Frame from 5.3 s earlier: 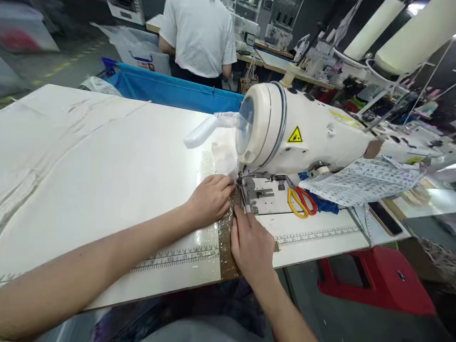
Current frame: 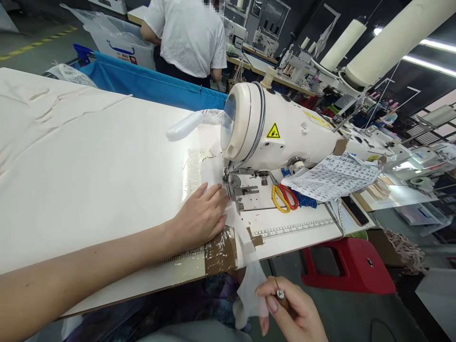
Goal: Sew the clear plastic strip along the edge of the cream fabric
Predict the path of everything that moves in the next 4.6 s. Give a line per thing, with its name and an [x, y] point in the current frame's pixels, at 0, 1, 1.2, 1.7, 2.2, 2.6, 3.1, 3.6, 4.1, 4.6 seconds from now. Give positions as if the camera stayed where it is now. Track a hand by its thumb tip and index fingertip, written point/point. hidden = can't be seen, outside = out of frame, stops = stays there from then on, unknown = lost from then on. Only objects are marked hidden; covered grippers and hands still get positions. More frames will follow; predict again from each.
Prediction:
wooden-handled awl: [280, 294] [246, 272] [248, 272] [249, 273] [251, 273] [269, 280] [239, 244] [238, 206] stops
cream fabric piece: [242, 242] [224, 244] [225, 243] [228, 238] [232, 232] [238, 237] [226, 223] [224, 205] stops
left hand: [227, 214]/[228, 201] [220, 205]/[225, 195] [221, 201]/[226, 189] [223, 207]/[228, 194] [222, 209]/[228, 198] [218, 194]/[225, 192] [224, 185]/[221, 185] [226, 187]/[221, 189] [226, 186]/[221, 188] [226, 188]/[221, 185]
right hand: [269, 288]/[255, 295] [237, 273]/[226, 269] [240, 270]/[228, 269] [243, 270]/[232, 269] [242, 269]/[232, 266] [255, 278]/[244, 266] [238, 252]/[227, 240] [238, 214]/[235, 203] stops

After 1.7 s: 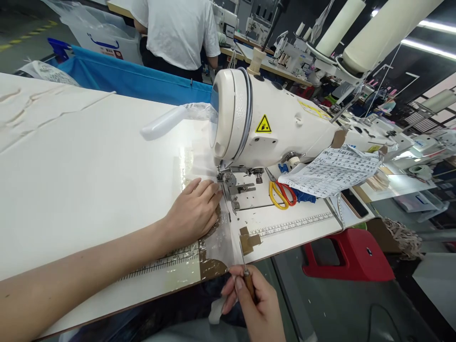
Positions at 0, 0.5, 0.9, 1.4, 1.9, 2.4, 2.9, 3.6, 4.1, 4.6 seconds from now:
wooden-handled awl: [247, 276] [248, 275] [265, 286] [234, 247] [233, 205] [233, 203] [231, 204] [231, 203] [230, 204] [264, 286]
cream fabric piece: [224, 239] [227, 233] [233, 239] [220, 225] [218, 205] [218, 202] [217, 203] [216, 204] [218, 210] [243, 264]
left hand: [217, 208]/[223, 193] [216, 210]/[223, 197] [212, 194]/[219, 191] [217, 185]/[215, 184] [219, 186]/[215, 188] [219, 185]/[214, 188] [220, 187]/[215, 184] [218, 185]/[215, 187] [217, 189]/[219, 192] [219, 198]/[224, 197]
right hand: [239, 273]/[229, 272] [238, 273]/[228, 269] [250, 285]/[239, 271] [233, 256]/[222, 243] [233, 214]/[230, 203] [233, 215]/[229, 205] [231, 214]/[228, 202] [231, 213]/[228, 203] [231, 215]/[230, 200] [258, 288]/[248, 283]

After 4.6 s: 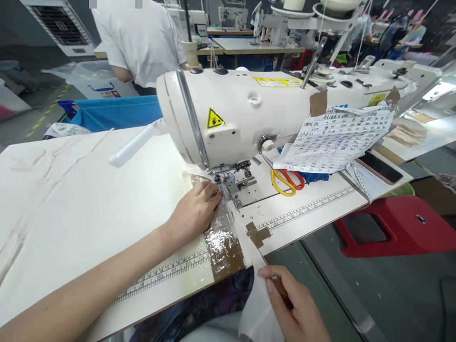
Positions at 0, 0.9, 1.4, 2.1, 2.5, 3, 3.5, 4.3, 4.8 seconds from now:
wooden-handled awl: [276, 280] [267, 265] [260, 258] [245, 237] [238, 223] [234, 218] [186, 248] [231, 206] [231, 206]
cream fabric piece: [251, 261] [244, 271] [238, 260] [231, 252] [225, 243] [222, 237] [194, 255] [215, 219] [215, 218]
left hand: [216, 201]/[224, 198] [206, 202]/[221, 192] [211, 198]/[219, 191] [210, 203]/[222, 200] [208, 203]/[218, 193] [210, 202]/[220, 189] [217, 190]/[214, 197] [215, 185]/[214, 190] [216, 187]/[214, 191]
right hand: [270, 283]/[260, 280] [255, 269]/[248, 264] [252, 259]/[244, 251] [245, 240]/[233, 229] [241, 228]/[229, 217] [232, 220]/[223, 215] [192, 253]/[171, 246] [234, 212]/[228, 203] [234, 211]/[229, 202]

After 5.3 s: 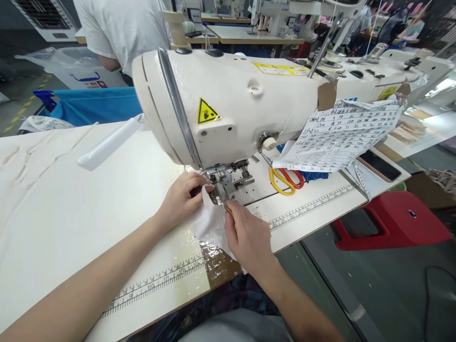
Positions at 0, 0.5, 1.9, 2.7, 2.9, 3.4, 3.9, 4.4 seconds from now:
wooden-handled awl: [227, 207] [225, 206] [251, 257] [242, 240] [239, 236] [231, 231] [227, 219] [226, 229]
cream fabric piece: [209, 221] [212, 220] [223, 254] [227, 248] [226, 244] [220, 233] [211, 222] [208, 214]
left hand: [209, 186]/[209, 190] [205, 189]/[209, 189] [209, 213]/[220, 197] [214, 214]/[220, 194] [215, 217]/[221, 196] [215, 220]/[222, 199] [205, 204]/[213, 190] [216, 215]/[219, 197]
right hand: [230, 213]/[225, 203] [228, 214]/[224, 203] [259, 264]/[245, 252] [250, 245]/[239, 235] [247, 242]/[236, 231] [241, 237]/[229, 226] [232, 228]/[223, 217] [231, 238]/[222, 226]

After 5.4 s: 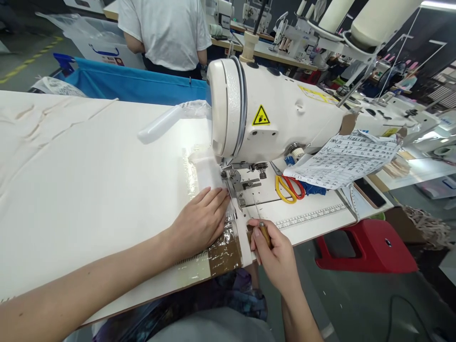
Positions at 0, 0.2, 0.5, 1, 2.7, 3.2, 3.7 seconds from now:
wooden-handled awl: [263, 230] [264, 230] [266, 229] [252, 233] hidden [178, 266] [167, 250]
cream fabric piece: [209, 181] [208, 179] [208, 175] [200, 165] [185, 161] stops
clear plastic strip: [244, 239] [244, 239] [243, 238] [239, 231] [225, 251] stops
left hand: [226, 216]/[232, 199] [226, 216]/[232, 198] [226, 216]/[231, 197] [224, 205]/[227, 189] outside/[23, 266] outside unknown
right hand: [256, 228]/[248, 224] [256, 228]/[248, 223] [258, 228]/[253, 218] [245, 228]/[238, 222] unknown

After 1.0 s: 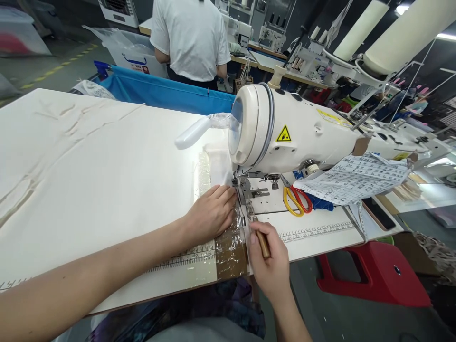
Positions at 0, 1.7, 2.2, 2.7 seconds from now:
wooden-handled awl: [261, 240] hidden [193, 264] [184, 247]
cream fabric piece: [219, 171] [206, 166] stops
clear plastic strip: [249, 237] [237, 255] stops
left hand: [235, 210]/[238, 196] [19, 278]/[58, 247] outside unknown

